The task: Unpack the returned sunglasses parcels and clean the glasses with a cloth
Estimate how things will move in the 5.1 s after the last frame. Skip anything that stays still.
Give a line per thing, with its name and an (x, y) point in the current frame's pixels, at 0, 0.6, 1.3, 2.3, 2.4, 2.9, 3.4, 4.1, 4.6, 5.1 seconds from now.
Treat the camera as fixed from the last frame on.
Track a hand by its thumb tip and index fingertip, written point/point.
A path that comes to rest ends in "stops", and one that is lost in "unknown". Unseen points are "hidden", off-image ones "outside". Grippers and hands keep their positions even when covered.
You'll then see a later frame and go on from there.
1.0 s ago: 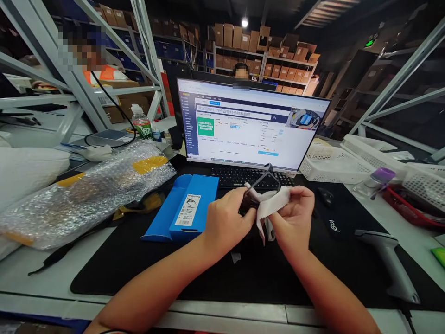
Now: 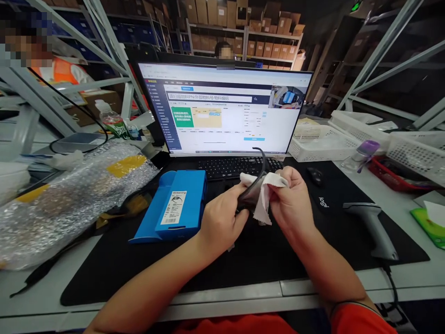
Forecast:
black-framed sunglasses: (253, 189) (250, 189) (245, 180) (241, 187) (242, 189) (247, 206) (250, 222) (252, 216) (242, 204) (249, 213)
light grey cleaning cloth: (266, 191) (261, 194) (243, 201) (259, 196) (266, 200) (263, 210) (275, 226) (275, 217) (271, 195) (263, 214)
left hand: (243, 205)/(248, 187) (239, 203)/(244, 184) (241, 199)/(236, 179) (226, 194)/(234, 175) (219, 190)/(226, 172) (233, 205)/(245, 197) (233, 210)/(245, 203) (236, 210)/(246, 201) (228, 199)/(237, 189) (236, 206)/(242, 200)
right hand: (266, 184)/(287, 191) (262, 194)/(283, 203) (252, 206)/(267, 213) (268, 188)/(286, 186) (280, 195)/(294, 193) (267, 211)/(279, 216) (267, 225)/(296, 214) (272, 232)/(295, 207) (267, 189)/(278, 193) (266, 215)/(277, 215)

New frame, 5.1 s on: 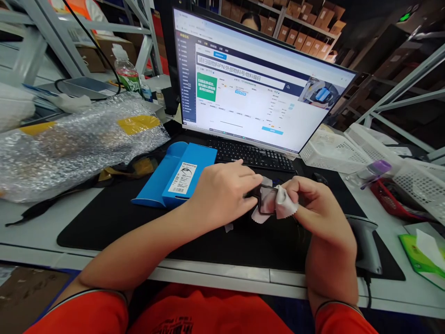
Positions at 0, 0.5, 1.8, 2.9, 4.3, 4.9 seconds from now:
black-framed sunglasses: (266, 199) (266, 204) (265, 198) (268, 159) (271, 181) (265, 178)
light grey cleaning cloth: (280, 203) (284, 213) (281, 202) (310, 166) (283, 185) (280, 182)
left hand: (254, 189)/(261, 184) (256, 192)/(264, 189) (257, 192)/(268, 190) (245, 167)/(248, 155) (264, 194)/(270, 175) (262, 191)/(265, 169)
right hand: (281, 204)/(295, 207) (288, 212)/(310, 210) (282, 205)/(305, 207) (322, 162)/(322, 179) (292, 173)/(301, 189) (286, 177)/(298, 194)

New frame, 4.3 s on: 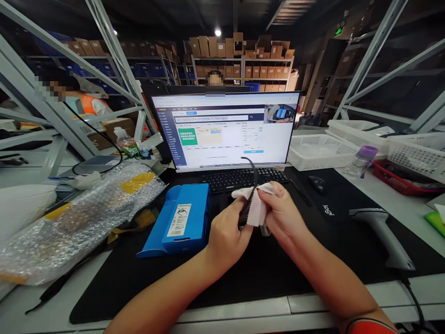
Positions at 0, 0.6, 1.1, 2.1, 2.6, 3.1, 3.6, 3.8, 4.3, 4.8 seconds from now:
light grey cleaning cloth: (257, 203) (253, 202) (257, 200) (264, 205) (246, 214) (262, 208) (254, 220) (257, 220) (260, 211) (258, 204)
left hand: (247, 216)/(246, 198) (245, 214)/(241, 192) (245, 215)/(245, 195) (244, 219)/(252, 201) (236, 212)/(242, 202) (237, 220)/(247, 198) (240, 221)/(246, 197) (238, 223)/(249, 199) (239, 219)/(245, 202) (244, 220)/(250, 202)
right hand: (255, 192)/(278, 201) (252, 197)/(276, 207) (257, 189)/(276, 201) (264, 188)/(282, 201) (244, 217)/(272, 232) (262, 198)/(288, 210) (243, 222)/(280, 233) (248, 221)/(285, 222) (249, 214)/(282, 219) (261, 189)/(277, 202)

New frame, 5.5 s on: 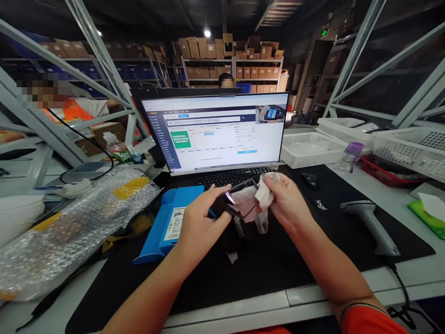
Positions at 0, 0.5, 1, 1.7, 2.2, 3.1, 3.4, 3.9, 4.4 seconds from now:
black-framed sunglasses: (236, 200) (242, 209) (249, 222) (246, 221) (248, 230) (243, 221) (251, 224) (246, 220) (238, 196)
light grey cleaning cloth: (257, 196) (298, 178) (287, 190) (252, 229) (259, 233) (252, 226) (269, 230) (263, 220) hidden
left hand: (224, 208)/(230, 188) (220, 214)/(233, 192) (226, 222)/(245, 202) (230, 218)/(241, 198) (234, 220)/(241, 206) (242, 221)/(243, 214) (234, 219)/(241, 211) (231, 214)/(238, 205) (221, 202)/(226, 189)
right hand: (266, 173)/(269, 181) (310, 168)/(327, 188) (287, 172)/(304, 188) (259, 221)/(257, 219) (263, 233)/(280, 225) (248, 231)/(266, 228) (269, 230)/(294, 212) (256, 218)/(284, 206) unknown

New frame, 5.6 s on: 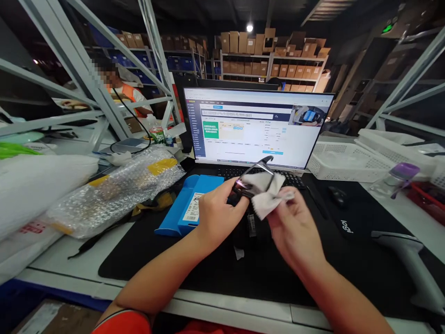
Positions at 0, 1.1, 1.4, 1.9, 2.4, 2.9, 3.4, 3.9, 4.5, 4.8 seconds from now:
black-framed sunglasses: (253, 181) (265, 198) (265, 202) (258, 207) (252, 208) (253, 212) (257, 218) (270, 186) (265, 188) (271, 192)
light grey cleaning cloth: (268, 194) (271, 195) (273, 201) (271, 206) (270, 210) (263, 209) (276, 216) (290, 198) (264, 217) (288, 199)
left hand: (242, 191)/(242, 179) (254, 209)/(260, 196) (252, 207)/(261, 196) (238, 206)/(255, 197) (242, 202)/(252, 194) (249, 203)/(256, 201) (248, 206)/(255, 202) (249, 203)/(257, 190) (263, 211)/(255, 192) (258, 211)/(262, 200)
right hand: (282, 196)/(283, 196) (279, 185)/(282, 188) (273, 195)/(286, 200) unknown

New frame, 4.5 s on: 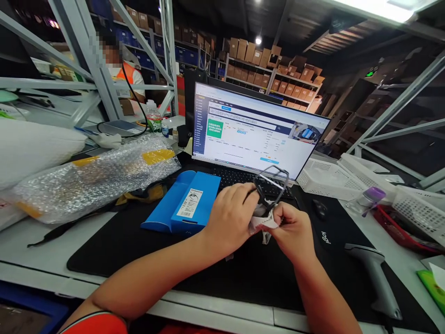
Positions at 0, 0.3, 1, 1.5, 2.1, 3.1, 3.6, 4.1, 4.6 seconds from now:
black-framed sunglasses: (268, 193) (274, 197) (279, 208) (270, 203) (272, 195) (266, 196) (269, 196) (269, 199) (277, 210)
light grey cleaning cloth: (264, 220) (289, 205) (293, 206) (281, 205) (277, 207) (267, 211) (271, 209) (280, 207) (298, 213)
left hand: (265, 214)/(259, 195) (259, 213)/(265, 204) (269, 220)/(269, 219) (264, 215)/(260, 213) (266, 216)/(262, 215) (256, 208)/(253, 209) (262, 212)/(254, 214) (261, 212)/(256, 215) (270, 222)/(264, 219)
right hand: (262, 223)/(281, 229) (290, 200)/(302, 210) (291, 199)/(301, 203) (273, 208)/(291, 210) (275, 209)/(295, 214) (261, 216)/(285, 224) (265, 217)/(288, 223) (276, 207)/(290, 216) (302, 202)/(306, 210)

